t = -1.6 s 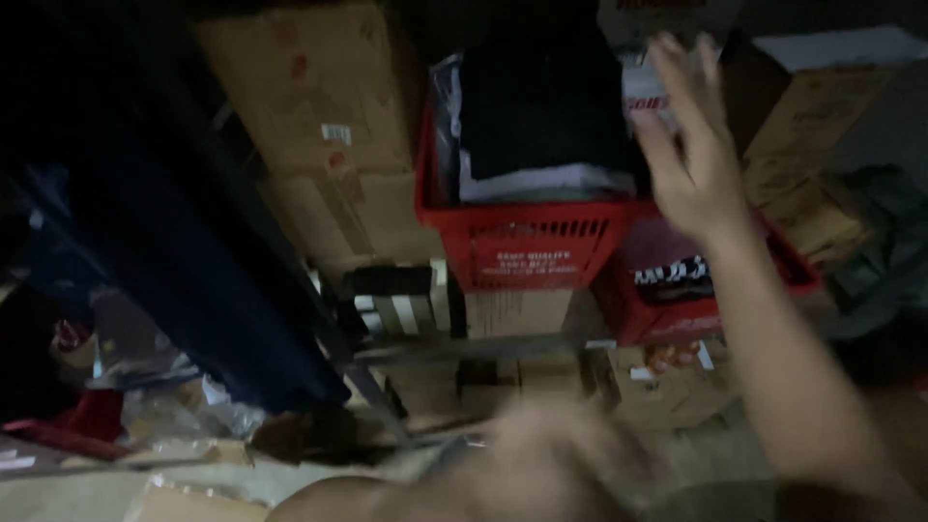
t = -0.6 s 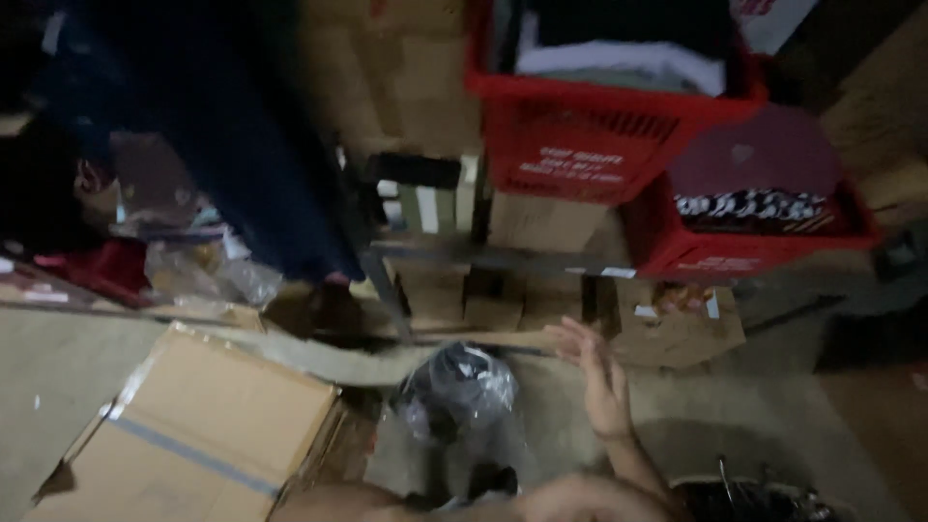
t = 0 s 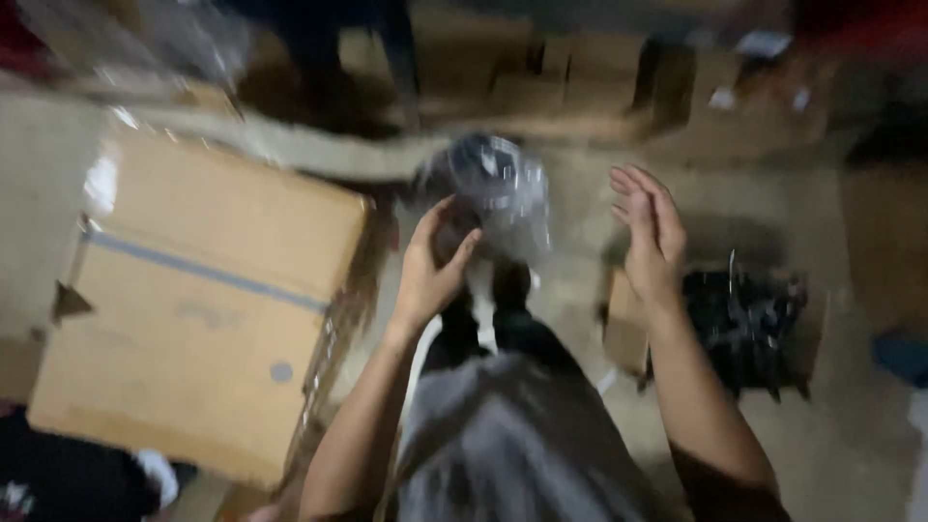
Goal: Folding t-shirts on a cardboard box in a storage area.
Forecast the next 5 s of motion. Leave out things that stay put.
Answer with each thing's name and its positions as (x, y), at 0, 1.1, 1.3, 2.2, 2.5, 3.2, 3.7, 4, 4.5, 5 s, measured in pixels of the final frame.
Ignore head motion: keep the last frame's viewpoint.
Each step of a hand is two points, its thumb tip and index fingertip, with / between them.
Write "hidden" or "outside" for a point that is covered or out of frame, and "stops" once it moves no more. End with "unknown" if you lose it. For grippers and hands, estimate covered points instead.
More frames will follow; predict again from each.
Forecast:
brown long-sleeve shirt: hidden hidden hidden hidden (519, 177) (588, 177) (582, 214) (424, 329) (237, 509) (230, 403)
clear plastic bag of clothes: (486, 203) (522, 172) (517, 164) (522, 147) (527, 147) (425, 495) stops
left hand: (475, 236)/(453, 199) (480, 201)/(480, 202) (479, 195)/(478, 199) (483, 184)/(486, 185) (488, 183)/(482, 179) (489, 222)/(464, 201) (506, 317)/(472, 269) (442, 399)/(433, 362) outside outside/(231, 519)
right hand: (645, 197)/(629, 172) (507, 220)/(498, 212) (505, 196)/(510, 180) (508, 173)/(529, 143) (507, 182)/(501, 165) (643, 192)/(633, 175) (649, 236)/(624, 220) (493, 360)/(446, 350) (277, 403)/(275, 387) (344, 337)/(337, 321)

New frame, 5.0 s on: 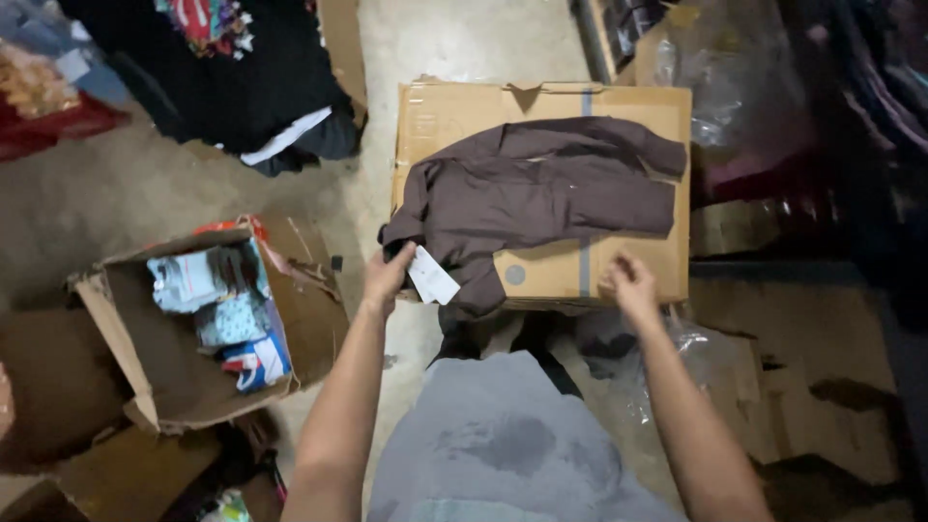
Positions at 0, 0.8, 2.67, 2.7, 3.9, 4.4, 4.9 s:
brown long-sleeve shirt: (529, 200) (507, 179) (466, 55) (481, 83) (537, 162) (568, 145) (635, 86)
left hand: (409, 244)/(407, 241) (470, 230)/(450, 202) (250, 147)/(227, 117) (272, 180)/(246, 148) (434, 221)/(400, 201) (422, 119)/(414, 120) (438, 58)/(427, 86)
right hand: (612, 264)/(614, 253) (618, 153)/(611, 130) (834, 128)/(798, 109) (834, 128)/(798, 109) (663, 219)/(672, 218) (765, 130)/(764, 148) (902, 128)/(902, 137)

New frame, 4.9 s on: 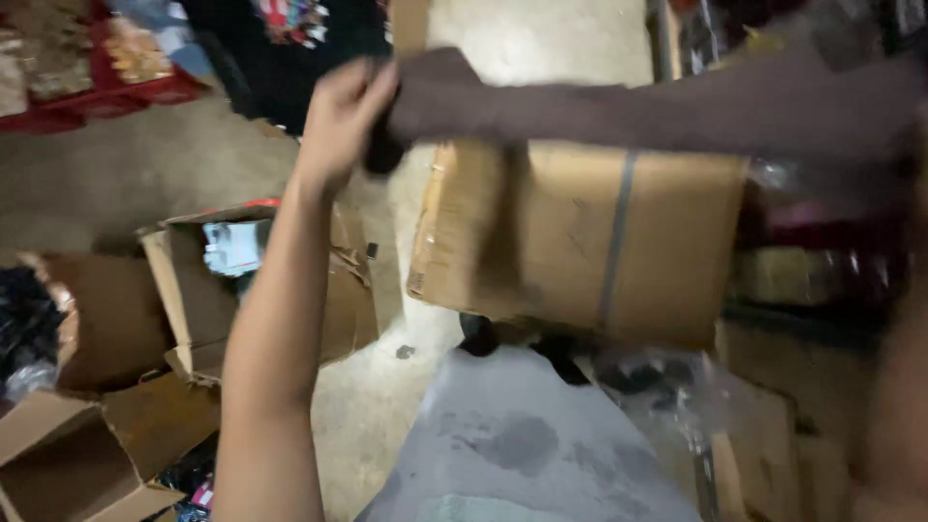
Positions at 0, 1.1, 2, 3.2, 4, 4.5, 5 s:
brown long-sleeve shirt: (609, 113) (471, 231) (482, 243) (471, 234) (463, 228) (461, 216) (460, 208)
left hand: (392, 75)/(383, 104) (379, 290)/(360, 289) (390, 295)/(393, 281) (379, 308)/(375, 297) (391, 280)/(381, 270) (351, 294)/(335, 287) (335, 243)/(324, 240)
right hand: (892, 173)/(892, 182) (620, 261)/(637, 258) (495, 176)/(502, 176) (627, 263)/(624, 244) (548, 265)/(551, 258) (550, 252)/(571, 229) (584, 217)/(600, 206)

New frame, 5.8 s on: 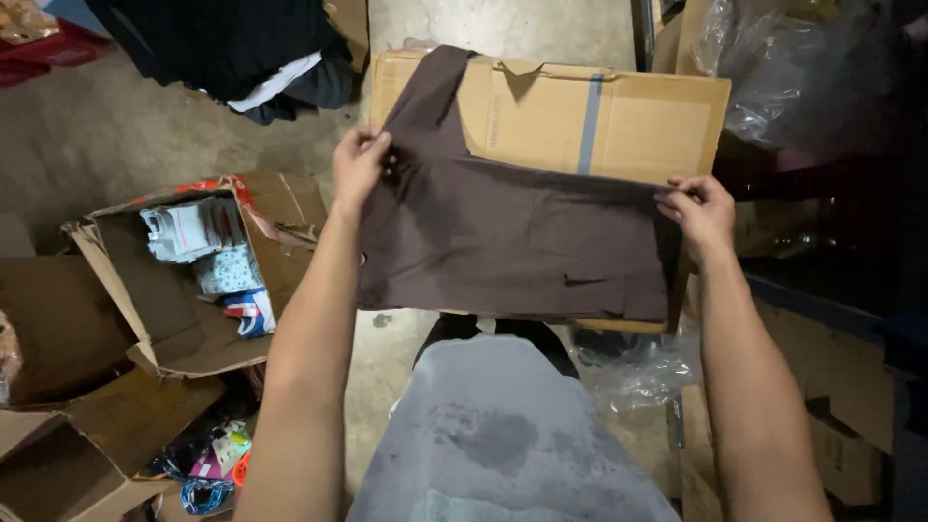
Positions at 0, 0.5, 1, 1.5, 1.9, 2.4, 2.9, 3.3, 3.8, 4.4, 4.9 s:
brown long-sleeve shirt: (508, 232) (485, 271) (472, 288) (492, 272) (491, 276) (489, 276) (490, 276) (488, 279) (478, 285) (503, 261) (481, 264)
left hand: (387, 134)/(382, 135) (391, 253)/(369, 238) (390, 267)/(386, 260) (402, 266)/(400, 255) (427, 307)/(428, 266) (410, 267)/(401, 254) (383, 248)/(372, 244) (363, 248)/(354, 240) (365, 245)/(361, 228) (363, 228)/(358, 220) (325, 244)/(317, 234)
right hand: (671, 195)/(680, 189) (615, 272)/(611, 262) (443, 210)/(446, 207) (613, 219)/(613, 211) (567, 338)/(572, 323) (595, 253)/(622, 240) (647, 241)/(666, 249) (649, 237)/(667, 237) (516, 271)/(532, 253) (540, 278)/(564, 240) (532, 276)/(556, 240)

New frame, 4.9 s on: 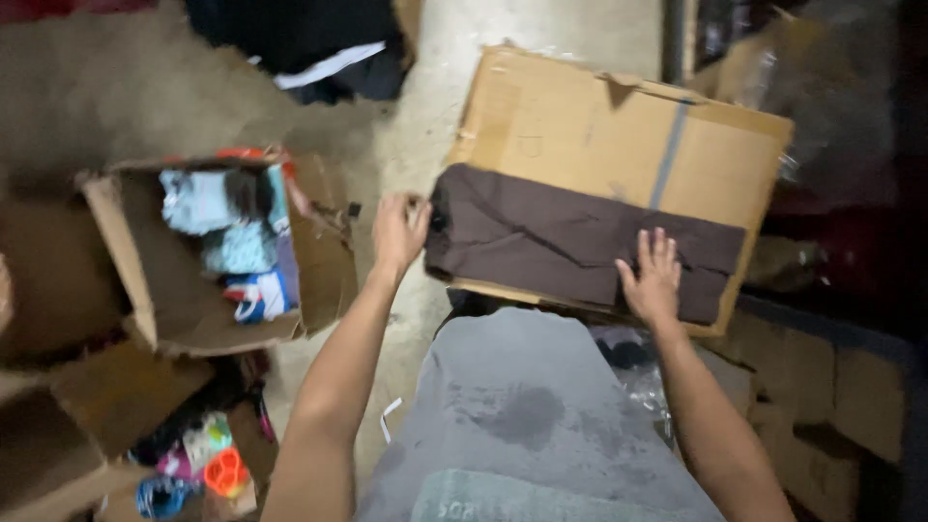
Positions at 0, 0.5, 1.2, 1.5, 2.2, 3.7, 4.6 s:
brown long-sleeve shirt: (580, 244) (577, 254) (586, 237) (555, 225) (509, 197) (521, 218) (530, 241)
left hand: (427, 209)/(419, 198) (446, 256)/(439, 245) (644, 267)/(662, 238) (617, 263)/(633, 236) (528, 227)/(524, 231) (532, 296)/(542, 246) (511, 268)/(497, 277)
right hand: (618, 262)/(645, 229) (641, 261)/(663, 240) (705, 251)/(700, 247) (666, 249)/(661, 243) (584, 214)/(594, 187) (591, 242)/(590, 236) (536, 245)/(541, 223)

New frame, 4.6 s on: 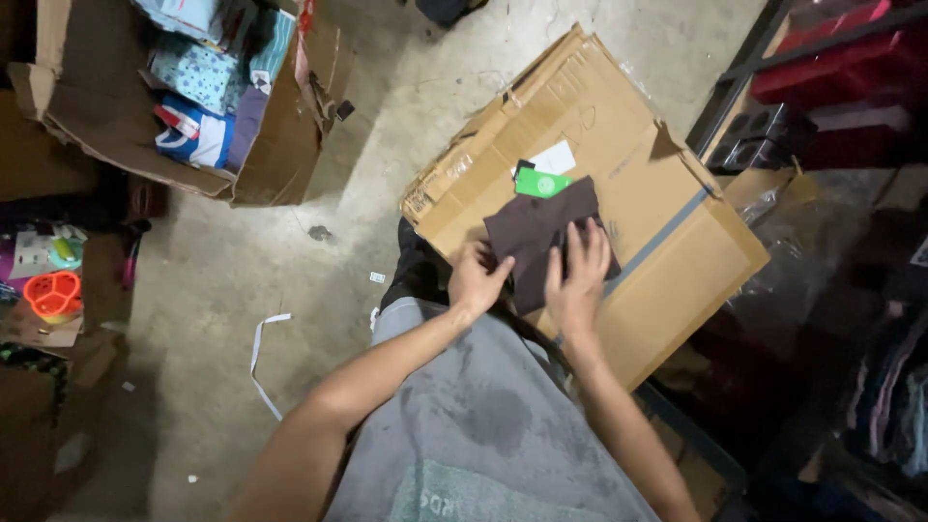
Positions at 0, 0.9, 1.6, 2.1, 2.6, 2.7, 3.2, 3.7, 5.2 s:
brown long-sleeve shirt: (548, 239) (640, 230) (629, 252) (634, 273) (640, 278) (642, 278) (624, 280) (622, 268) (592, 257)
left hand: (516, 259)/(494, 262) (617, 280)/(615, 261) (577, 256)/(548, 208) (603, 238)/(597, 211) (611, 257)/(622, 244) (606, 256)/(612, 247) (631, 260)/(637, 250) (588, 240)/(570, 216) (585, 256)/(559, 241)
right hand: (556, 247)/(570, 226) (627, 265)/(658, 228) (674, 259)/(696, 241) (629, 255)/(639, 227) (696, 233)/(695, 224) (699, 234)/(693, 217) (634, 247)/(617, 239) (664, 267)/(684, 255) (615, 266)/(613, 268)

